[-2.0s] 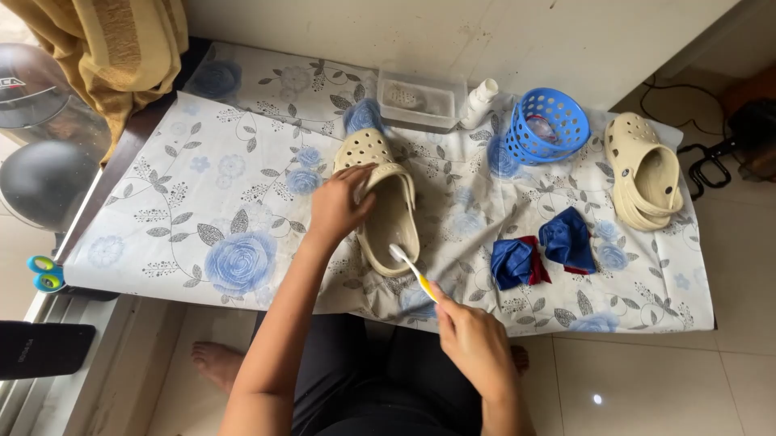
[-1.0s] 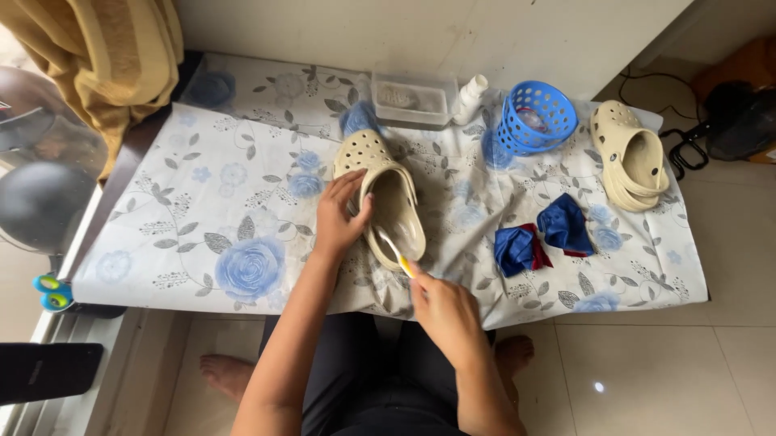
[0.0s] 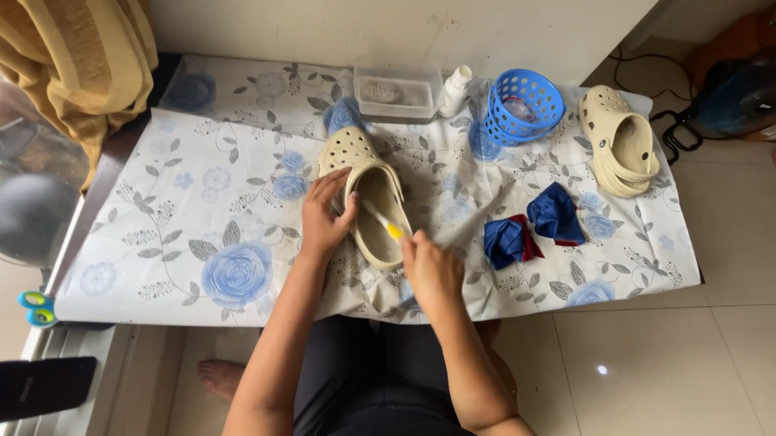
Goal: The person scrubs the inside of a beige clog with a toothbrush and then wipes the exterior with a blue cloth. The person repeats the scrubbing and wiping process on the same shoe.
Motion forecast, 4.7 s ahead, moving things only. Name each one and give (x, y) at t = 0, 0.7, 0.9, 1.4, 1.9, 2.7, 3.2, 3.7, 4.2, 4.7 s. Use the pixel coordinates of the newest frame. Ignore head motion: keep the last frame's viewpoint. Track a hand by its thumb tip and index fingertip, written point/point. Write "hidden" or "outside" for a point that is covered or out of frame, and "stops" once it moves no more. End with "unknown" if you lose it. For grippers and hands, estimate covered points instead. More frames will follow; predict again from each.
yellow and white toothbrush: (394, 230) (405, 220) (408, 244) (384, 216) (392, 244) (381, 235) (382, 237) (381, 229) (373, 221) (374, 218)
right hand: (400, 245)/(410, 253) (411, 236)/(426, 239) (415, 262)/(431, 265) (384, 226)/(398, 232) (400, 260)/(414, 267) (390, 248)/(402, 258) (392, 253)/(403, 259) (396, 247)/(398, 254) (389, 238)/(391, 245) (382, 215)/(382, 220)

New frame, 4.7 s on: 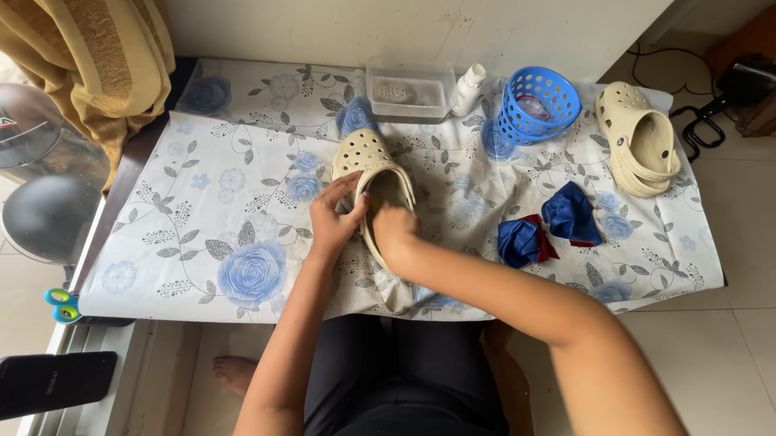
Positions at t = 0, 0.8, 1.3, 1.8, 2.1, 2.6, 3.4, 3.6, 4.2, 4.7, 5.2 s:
yellow and white toothbrush: (381, 220) (381, 217) (385, 231) (390, 221) (384, 193) (388, 191) (402, 203) (407, 206) (387, 196) (396, 203) (467, 247)
right hand: (389, 217)/(389, 221) (400, 228)/(399, 226) (401, 242)/(403, 249) (403, 238)/(405, 241) (398, 204)/(398, 206) (402, 210)/(401, 206) (392, 199)/(394, 199) (419, 241)/(419, 216) (400, 215)/(403, 218) (406, 216)/(409, 214) (480, 264)/(481, 268)

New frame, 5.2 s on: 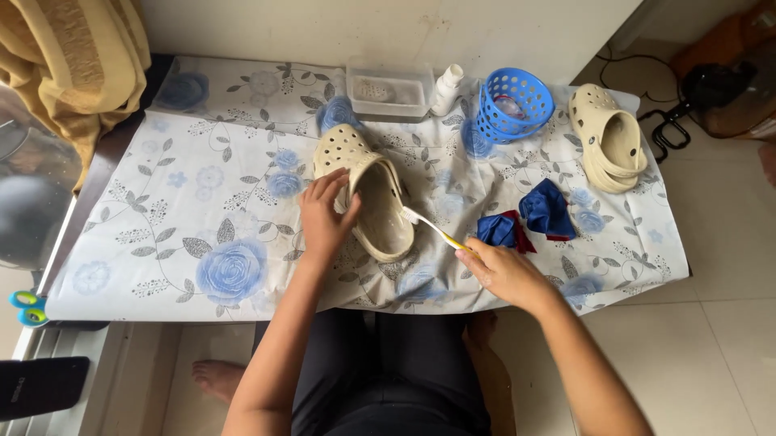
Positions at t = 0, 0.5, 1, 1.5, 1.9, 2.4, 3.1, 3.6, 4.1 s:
yellow and white toothbrush: (451, 241) (393, 218) (407, 242) (415, 107) (419, 96) stops
blue and red cloth: (503, 233) (503, 233) (503, 233) (503, 233) (503, 233) (492, 235) (448, 280) (375, 242) (334, 146)
left hand: (357, 191)/(352, 179) (353, 191)/(349, 167) (350, 191)/(347, 168) (353, 185)/(352, 166) (353, 185)/(352, 164) (350, 193)/(347, 169) (400, 269)/(394, 277) (347, 231)/(350, 243) (359, 183)/(348, 152)
right hand: (463, 257)/(464, 261) (408, 241)/(399, 223) (426, 255)/(413, 248) (424, 105)/(435, 89) (482, 197)/(494, 176) (484, 251)/(498, 239) (484, 273)/(496, 268) (434, 214)/(440, 208) (351, 159)/(342, 148)

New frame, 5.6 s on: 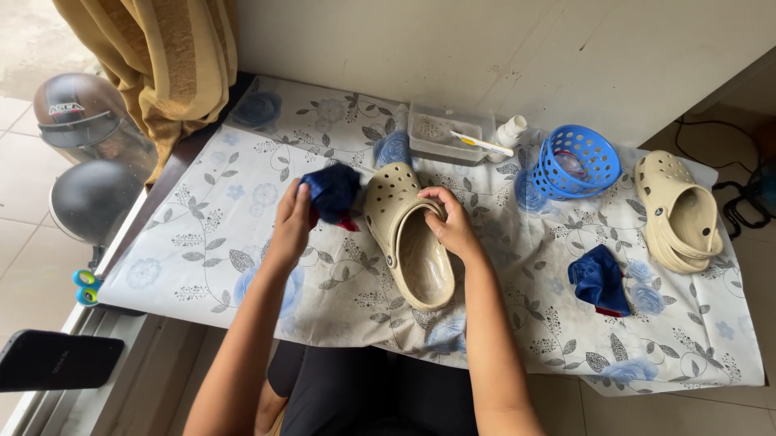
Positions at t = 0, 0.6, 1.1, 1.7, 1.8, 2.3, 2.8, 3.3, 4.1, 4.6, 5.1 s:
beige clog: (409, 235) (413, 236) (428, 261) (428, 282) (429, 281) (428, 277) (427, 277) (437, 289) stops
blue and red cloth: (332, 195) (392, 172) (364, 163) (423, 221) (419, 224) (405, 180) (393, 199) (444, 232) (444, 220) (409, 239) (416, 232)
left hand: (304, 185)/(320, 191) (398, 178)/(396, 172) (316, 131)/(326, 134) (443, 243)/(433, 228) (435, 240)/(442, 210) (407, 206)/(403, 185) (386, 214)/(386, 205) (452, 248)/(457, 182) (410, 225)/(410, 205) (420, 280)/(415, 267) (412, 288)/(386, 267)
right hand: (427, 214)/(419, 196) (434, 217)/(426, 201) (460, 237)/(460, 226) (452, 260)/(460, 251) (452, 262)/(460, 254) (453, 262)/(460, 254) (452, 261)/(458, 253) (450, 226)/(456, 203) (447, 214)/(453, 182) (413, 251)/(402, 240) (427, 241)/(410, 236)

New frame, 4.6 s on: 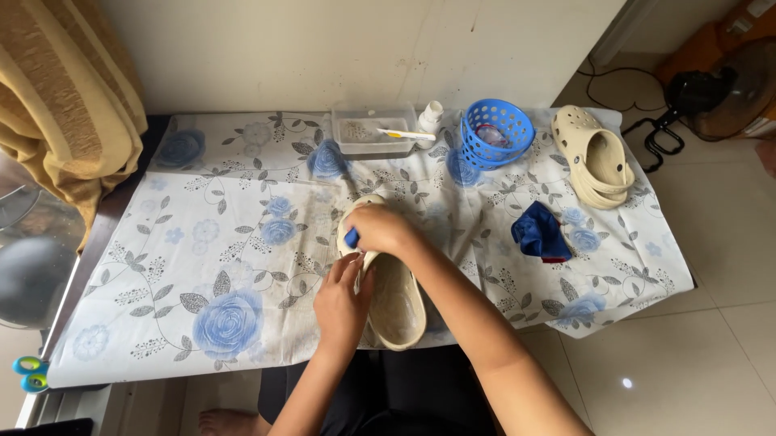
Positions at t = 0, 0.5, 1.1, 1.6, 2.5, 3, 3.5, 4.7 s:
blue and red cloth: (354, 236) (358, 228) (370, 200) (356, 209) (331, 224) (364, 233) (406, 256) (385, 243)
left hand: (371, 272)/(364, 261) (366, 282)/(333, 268) (367, 283)/(332, 263) (368, 282)/(331, 260) (348, 235)/(298, 204) (340, 220)/(338, 212) (417, 253)/(408, 237) (298, 223)/(311, 232)
right hand: (362, 247)/(349, 239) (372, 234)/(355, 233) (378, 200)/(359, 190) (370, 205)/(366, 168) (347, 217)/(347, 207) (432, 238)/(436, 210) (444, 244)/(436, 235) (485, 243)/(481, 233)

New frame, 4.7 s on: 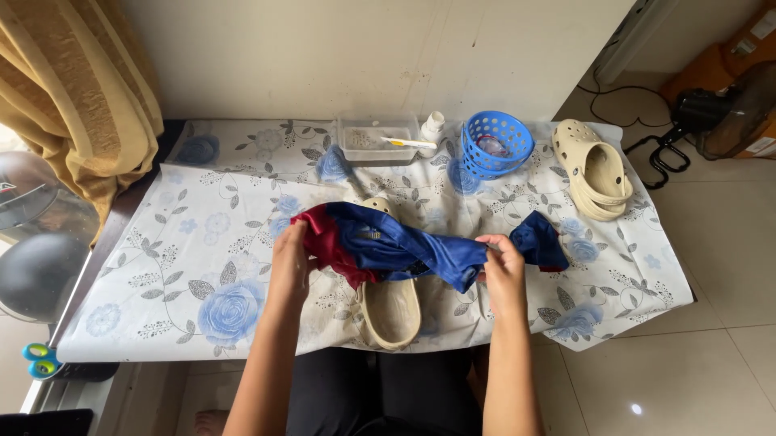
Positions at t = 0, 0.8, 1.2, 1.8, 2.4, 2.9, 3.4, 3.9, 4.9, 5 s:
beige clog: (387, 279) (387, 279) (382, 273) (366, 273) stops
blue and red cloth: (386, 246) (423, 250) (383, 226) (400, 218) (409, 261) (418, 249) (419, 244) (394, 235) (389, 203) (396, 202)
left hand: (302, 224)/(315, 233) (403, 276)/(358, 209) (368, 270)/(370, 246) (354, 260)/(362, 243) (356, 255)/(363, 240) (352, 257)/(361, 243) (352, 256)/(359, 243) (356, 260)/(359, 241) (358, 245)/(362, 239) (361, 248)/(364, 238)
right hand: (482, 248)/(478, 239) (437, 239)/(429, 225) (377, 234)/(365, 216) (414, 216)/(399, 179) (397, 276)/(403, 265) (420, 256)/(421, 244) (416, 249)/(422, 233) (397, 240)/(394, 239) (406, 211)/(396, 201) (409, 207)/(401, 195)

